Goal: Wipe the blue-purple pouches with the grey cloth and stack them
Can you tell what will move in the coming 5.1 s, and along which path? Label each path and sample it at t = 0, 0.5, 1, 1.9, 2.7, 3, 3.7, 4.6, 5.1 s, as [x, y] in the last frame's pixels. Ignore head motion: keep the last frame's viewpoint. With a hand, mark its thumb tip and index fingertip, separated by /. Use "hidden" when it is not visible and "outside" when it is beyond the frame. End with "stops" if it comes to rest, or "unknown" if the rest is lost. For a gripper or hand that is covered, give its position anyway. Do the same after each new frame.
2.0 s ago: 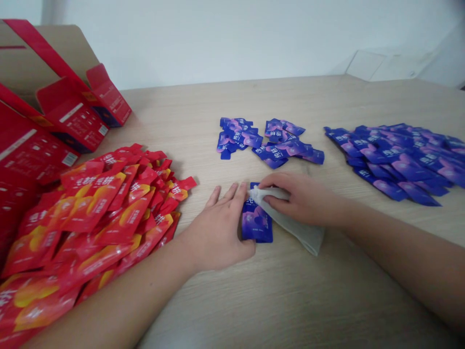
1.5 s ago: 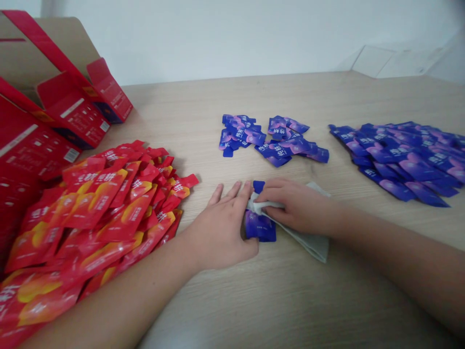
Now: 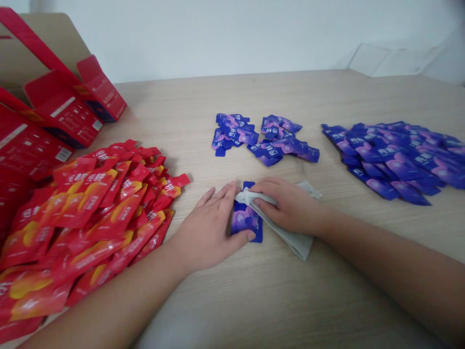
grey cloth: [289, 235] [289, 238] [288, 243] [291, 253] [286, 242] [289, 247] [290, 252] [293, 226] [289, 216]
blue-purple pouch: [247, 216] [248, 219] [248, 220] [246, 222] [248, 221] [247, 220] [243, 211] [250, 217] [246, 190]
left hand: [253, 235]/[240, 186] [254, 236]/[240, 187] [254, 235]/[241, 185] [257, 241]/[241, 185] [256, 249]/[242, 187] [255, 247]/[244, 188] [251, 241]/[244, 189] [253, 245]/[247, 193] [233, 219]/[252, 200]
right hand: [256, 205]/[247, 197] [258, 205]/[251, 198] [258, 207]/[248, 201] [251, 227]/[241, 216] [256, 216]/[248, 213] [252, 218]/[241, 218] [253, 231]/[245, 233] [257, 198]/[250, 196] [269, 182]/[266, 173]

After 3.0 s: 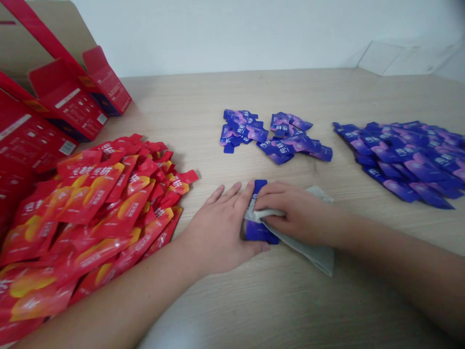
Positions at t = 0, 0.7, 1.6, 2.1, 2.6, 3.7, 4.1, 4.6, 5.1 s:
grey cloth: [305, 248] [307, 254] [308, 226] [303, 215] [293, 235] [312, 235] [321, 241] [323, 248] [321, 246]
blue-purple pouch: [259, 219] [255, 209] [262, 216] [259, 187] [255, 214] [272, 218] [269, 225] [267, 227] [265, 226]
left hand: [268, 247]/[255, 185] [263, 241]/[255, 186] [265, 245]/[259, 191] [245, 217]/[266, 198] [274, 246]/[253, 185] [284, 265]/[267, 228] [281, 256]/[261, 187] [276, 253]/[263, 189] [274, 253]/[259, 190]
right hand: [264, 217]/[252, 217] [266, 230]/[257, 232] [269, 195]/[261, 194] [282, 179]/[278, 170] [271, 211]/[260, 193] [268, 196]/[263, 189] [272, 215]/[255, 206] [271, 216]/[262, 207] [270, 214]/[261, 205]

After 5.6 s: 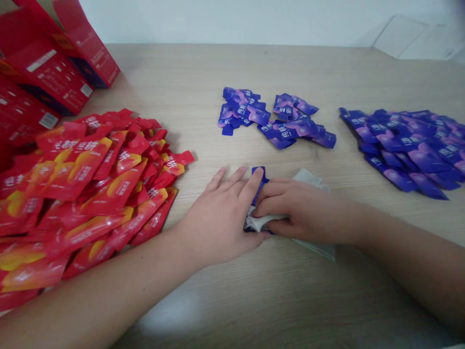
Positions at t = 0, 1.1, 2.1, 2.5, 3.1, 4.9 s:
grey cloth: [312, 244] [309, 231] [311, 248] [301, 221] [307, 225] [398, 223]
blue-purple pouch: [258, 197] [262, 206] [258, 197] [261, 207] [262, 206] [393, 123]
left hand: [266, 234]/[263, 173] [263, 232]/[260, 169] [264, 232]/[263, 171] [264, 229]/[257, 171] [265, 229]/[258, 178] [258, 232]/[278, 202]
right hand: [265, 226]/[255, 230] [263, 198]/[255, 198] [265, 225]/[255, 224] [266, 188]/[260, 182] [264, 196]/[256, 193] [378, 111]/[385, 103]

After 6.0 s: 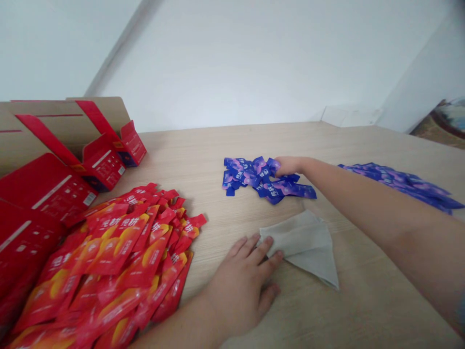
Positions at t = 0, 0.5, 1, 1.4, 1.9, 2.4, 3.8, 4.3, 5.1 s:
blue-purple pouch: [272, 168] [295, 160] [269, 232] [263, 229] [263, 230] [271, 235] [229, 204] [228, 223] [243, 230]
blue-purple pouch: hidden [299, 166] [287, 277] [277, 269] [292, 271] outside outside [263, 252] [264, 234]
blue-purple pouch: hidden hidden hidden [291, 185] [281, 184] [280, 180] [273, 242] [276, 205] [278, 219]
left hand: [278, 292]/[284, 254] [273, 283]/[276, 240] [302, 250]/[287, 239] [288, 245]/[278, 245] [289, 247]/[280, 245] [287, 263]/[288, 252] [237, 221]/[235, 222] [253, 233]/[236, 224] [258, 239]/[250, 226]
right hand: [271, 175]/[272, 172] [292, 176]/[292, 171] unknown

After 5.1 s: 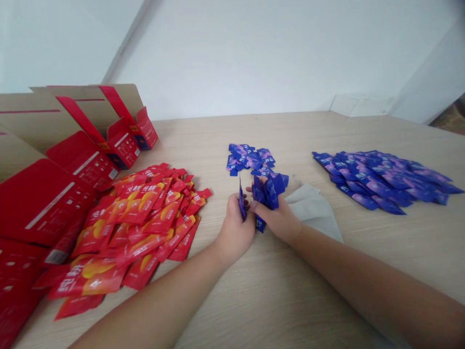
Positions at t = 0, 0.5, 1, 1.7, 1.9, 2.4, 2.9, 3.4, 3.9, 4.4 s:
grey cloth: [312, 209] [312, 209] [312, 209] [312, 209] [312, 209] [312, 209] [300, 216] [291, 233] [283, 218] [279, 217]
blue-purple pouch: [242, 201] [237, 201] [244, 206] [250, 200] [253, 201] [256, 210] [267, 224] [258, 211] [264, 223] [263, 227]
blue-purple pouch: [259, 202] [257, 199] [260, 201] [257, 155] [242, 159] hidden hidden hidden hidden hidden
blue-purple pouch: [272, 191] [261, 198] [264, 200] [261, 154] [246, 157] hidden hidden hidden hidden hidden
left hand: [255, 208]/[248, 197] [254, 207]/[246, 195] [255, 214]/[246, 196] [255, 208]/[256, 201] [259, 211]/[259, 205] [257, 214]/[241, 187] [276, 261]/[265, 201] [265, 241]/[260, 190] stops
right hand: [249, 204]/[252, 180] [249, 209]/[246, 190] [253, 213]/[248, 182] [252, 162]/[251, 151] [240, 169]/[244, 151] [267, 175]/[266, 159] [289, 206]/[285, 203] [265, 240]/[261, 238] [267, 210]/[257, 202] [263, 220]/[256, 219]

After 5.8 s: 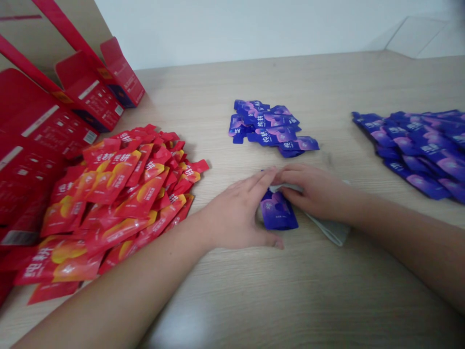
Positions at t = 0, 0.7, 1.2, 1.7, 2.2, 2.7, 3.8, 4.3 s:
grey cloth: [327, 226] [332, 221] [329, 253] [325, 238] [318, 246] [327, 247] [325, 249] [317, 223]
blue-purple pouch: [277, 209] [273, 208] [269, 198] [271, 213] [267, 204] [272, 212] [268, 201] [274, 207]
left hand: [282, 248]/[279, 170] [266, 231]/[279, 168] [261, 235]/[277, 169] [264, 231]/[278, 168] stops
right hand: [282, 192]/[266, 190] [279, 190]/[269, 188] [279, 229]/[266, 230] [278, 206]/[264, 202] [276, 222]/[265, 224] [281, 208]/[270, 201] [282, 224]/[271, 220] [280, 183]/[276, 178]

